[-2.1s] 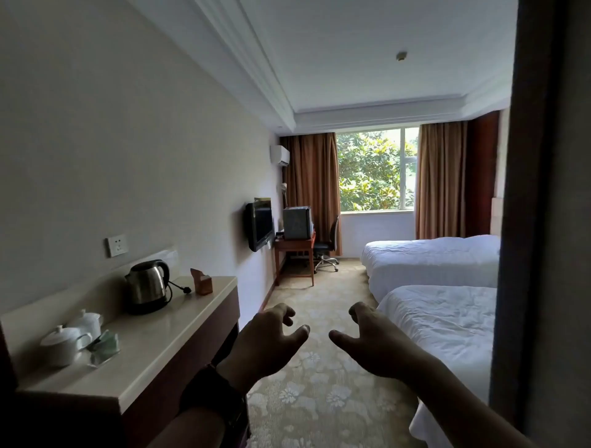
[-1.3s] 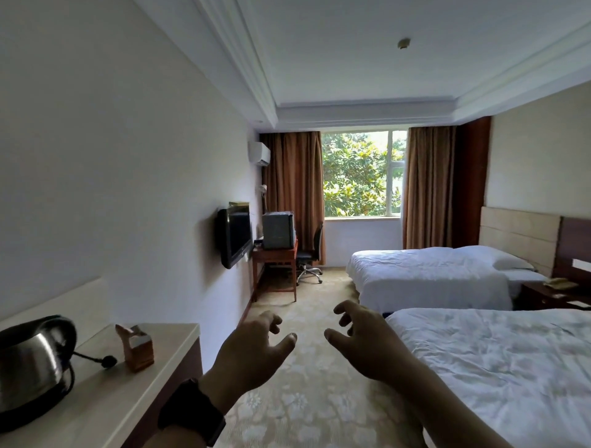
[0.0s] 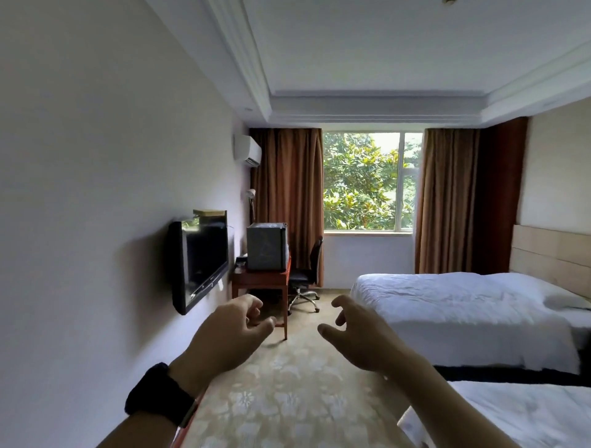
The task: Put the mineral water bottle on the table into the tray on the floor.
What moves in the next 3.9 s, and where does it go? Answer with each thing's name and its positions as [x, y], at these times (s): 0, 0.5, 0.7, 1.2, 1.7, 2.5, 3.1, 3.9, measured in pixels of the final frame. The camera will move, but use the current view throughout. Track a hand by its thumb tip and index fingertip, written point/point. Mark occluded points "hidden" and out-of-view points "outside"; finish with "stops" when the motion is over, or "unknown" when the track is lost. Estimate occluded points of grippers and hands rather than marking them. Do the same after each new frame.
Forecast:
left hand: [276, 317]/[266, 301] [282, 269]/[276, 260] [295, 262]/[290, 255] [312, 243]/[306, 240] [302, 236]/[299, 235] [299, 229]/[297, 229] [315, 230]/[313, 230] [309, 224]/[308, 223]
right hand: [316, 324]/[329, 301] [301, 272]/[311, 263] [310, 266]/[318, 260] [323, 243]/[328, 238] [309, 236]/[313, 232] [307, 230]/[312, 229] [332, 235]/[329, 233] [317, 224]/[319, 222]

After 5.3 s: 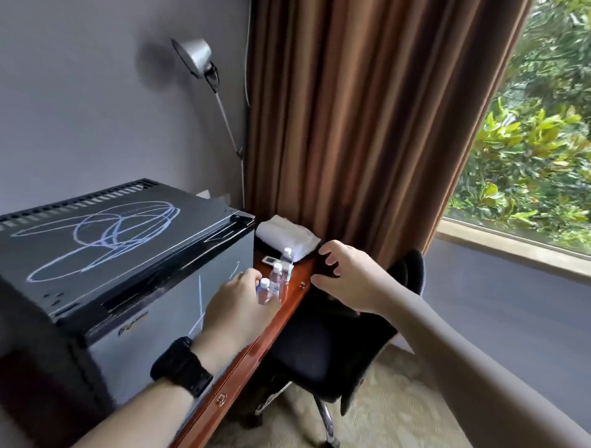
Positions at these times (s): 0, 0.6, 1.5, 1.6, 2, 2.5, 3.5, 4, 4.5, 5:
clear water bottle with white cap: [263, 292] [263, 292] [266, 286] [268, 278] [283, 214] [250, 196] hidden hidden hidden hidden
clear water bottle with white cap: [275, 281] [275, 281] [277, 278] [279, 274] [294, 209] [303, 163] hidden hidden hidden hidden
left hand: [280, 286]/[262, 280] [284, 273]/[270, 267] [273, 288]/[265, 285] [277, 280]/[267, 278] [288, 213]/[277, 207] [266, 185]/[243, 187] unknown
right hand: [312, 277]/[320, 252] [298, 249]/[300, 245] [271, 285]/[273, 275] [274, 281]/[274, 271] [288, 207]/[282, 197] [296, 160]/[284, 143] unknown

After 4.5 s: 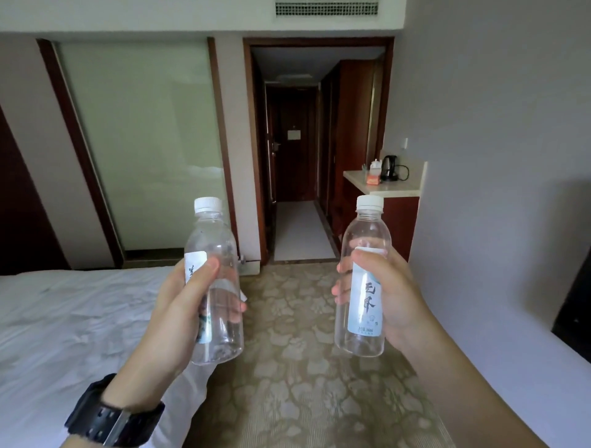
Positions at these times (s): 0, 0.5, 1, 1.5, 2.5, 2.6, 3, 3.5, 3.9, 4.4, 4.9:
clear water bottle with white cap: [213, 283] [290, 181] [317, 162] [288, 164] [256, 154] [255, 152] [246, 157] [232, 167] [231, 197] [242, 241] [245, 254]
clear water bottle with white cap: [364, 277] [345, 194] [348, 174] [319, 166] [274, 160] [271, 159] [258, 163] [242, 176] [242, 205] [250, 247] [250, 262]
left hand: [217, 259]/[229, 258] [290, 174]/[297, 179] [319, 159]/[316, 162] [287, 160]/[286, 164] [256, 153]/[254, 155] [255, 151]/[252, 154] [245, 158]/[243, 160] [234, 174]/[230, 173] [237, 208]/[230, 208] [249, 251]/[243, 251] [251, 264]/[245, 265]
right hand: [351, 259]/[345, 248] [337, 181]/[337, 179] [343, 164]/[342, 164] [315, 158]/[313, 159] [271, 155]/[270, 156] [268, 154]/[267, 155] [256, 159]/[255, 160] [239, 173]/[239, 174] [241, 205]/[240, 204] [250, 249]/[249, 247] [249, 264]/[247, 262]

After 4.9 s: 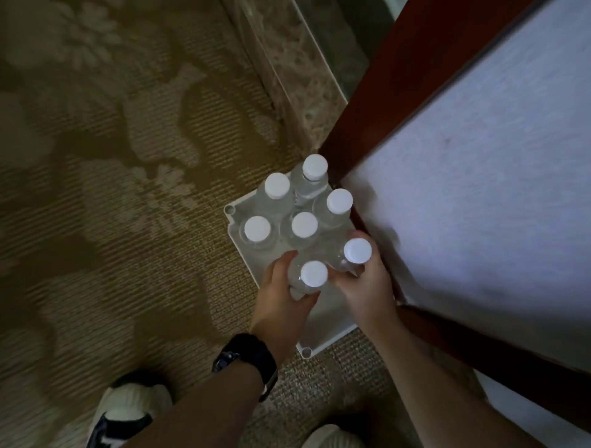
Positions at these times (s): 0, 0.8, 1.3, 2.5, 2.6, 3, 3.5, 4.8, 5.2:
clear water bottle with white cap: [345, 255] [355, 245] [390, 237] hidden hidden hidden hidden hidden hidden
right hand: [322, 271]/[344, 236] [338, 273]/[363, 251] [453, 363]/[478, 245] unknown

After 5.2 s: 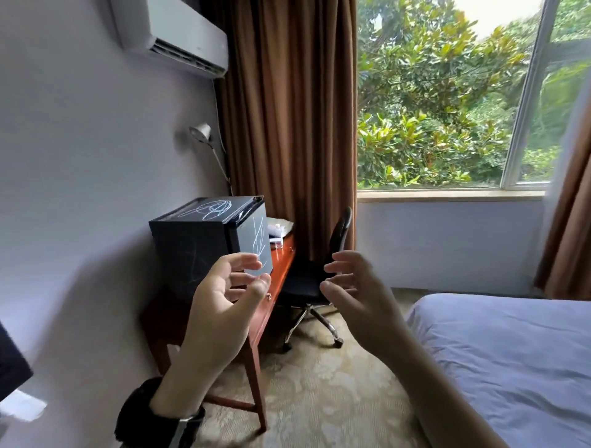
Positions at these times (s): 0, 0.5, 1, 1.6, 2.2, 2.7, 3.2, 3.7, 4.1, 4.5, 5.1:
clear water bottle with white cap: hidden hidden hidden [298, 195] hidden hidden [265, 250] [275, 217] [296, 188] [338, 208] [465, 310]
clear water bottle with white cap: hidden hidden [279, 236] [279, 236] [279, 236] [278, 235] [279, 239] [275, 210] [285, 181] [300, 196] [351, 278]
left hand: [265, 279]/[263, 261] [304, 215]/[300, 210] [299, 188]/[296, 186] [290, 185]/[285, 184] [277, 232]/[264, 229] [269, 244]/[258, 243] [268, 245]/[260, 245] [279, 214]/[272, 212] [296, 182]/[288, 179] [339, 193]/[331, 194] [450, 262]/[469, 285]
right hand: [321, 283]/[330, 259] [331, 224]/[335, 214] [322, 192]/[324, 186] [304, 184]/[304, 179] [281, 209]/[280, 204] [279, 237]/[275, 229] [279, 240]/[277, 235] [276, 210]/[274, 206] [289, 180]/[282, 178] [308, 193]/[296, 192] [367, 279]/[358, 271]

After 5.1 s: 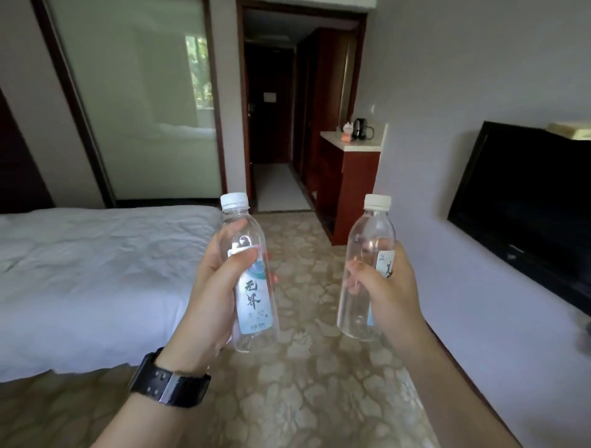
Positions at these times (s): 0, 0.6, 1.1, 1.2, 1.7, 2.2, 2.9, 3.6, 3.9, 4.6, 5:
clear water bottle with white cap: [247, 274] [275, 178] [251, 153] [251, 146] [252, 134] [240, 126] [233, 122] [226, 138] [223, 156] [234, 208] [237, 217]
clear water bottle with white cap: [368, 269] [327, 168] [287, 144] [284, 138] [277, 130] [264, 123] [251, 122] [238, 136] [236, 150] [243, 201] [242, 209]
left hand: [259, 255]/[255, 232] [283, 156]/[282, 152] [256, 135]/[254, 138] [255, 129]/[254, 132] [256, 122]/[255, 122] [243, 115]/[242, 116] [236, 113]/[234, 114] [231, 131]/[225, 132] [227, 150]/[222, 150] [238, 203]/[232, 203] [239, 213]/[233, 213]
right hand: [349, 264]/[361, 254] [326, 157]/[323, 161] [285, 136]/[284, 141] [282, 130]/[282, 135] [274, 126]/[275, 126] [261, 121]/[262, 120] [250, 121]/[250, 119] [236, 135]/[237, 132] [235, 149]/[236, 148] [241, 202]/[242, 199] [241, 211]/[241, 208]

